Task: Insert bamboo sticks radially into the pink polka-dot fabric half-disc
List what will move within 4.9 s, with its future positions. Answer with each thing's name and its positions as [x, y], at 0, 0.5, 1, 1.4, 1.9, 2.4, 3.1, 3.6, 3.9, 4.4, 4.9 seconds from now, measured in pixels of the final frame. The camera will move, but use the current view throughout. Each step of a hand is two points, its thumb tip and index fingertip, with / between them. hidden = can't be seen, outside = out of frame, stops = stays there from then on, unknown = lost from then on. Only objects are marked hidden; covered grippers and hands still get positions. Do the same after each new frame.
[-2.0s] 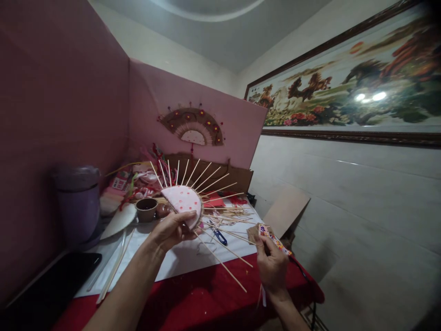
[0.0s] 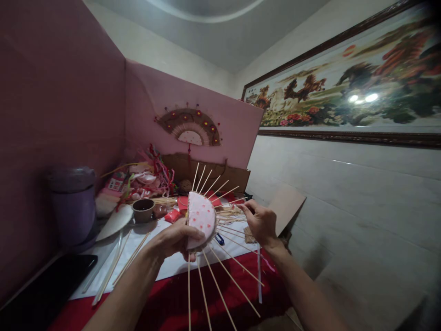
pink polka-dot half-disc with bamboo spokes: [201, 219] [201, 220] [202, 220] [198, 218] [192, 216] [186, 213] [189, 214] stops
thin bamboo stick: [231, 205] [227, 200] [233, 196] [234, 193] [227, 202] [232, 215] [233, 214] [236, 206] [235, 208] [233, 201] [236, 204]
left hand: [202, 236]/[204, 233] [203, 237]/[205, 236] [203, 238]/[206, 228] [196, 241]/[211, 219] [198, 229]/[204, 213] [192, 222]/[197, 209] [193, 228]/[199, 212] [192, 231]/[202, 218] [191, 231]/[202, 217] stops
right hand: [241, 205]/[243, 209] [234, 197]/[238, 202] [236, 196]/[239, 201] [236, 197]/[239, 203] [238, 198]/[241, 202] [257, 214]/[257, 215] [262, 213]/[262, 214] [255, 209]/[257, 216] [256, 211]/[260, 216] [261, 196]/[265, 200] [259, 193]/[264, 199]

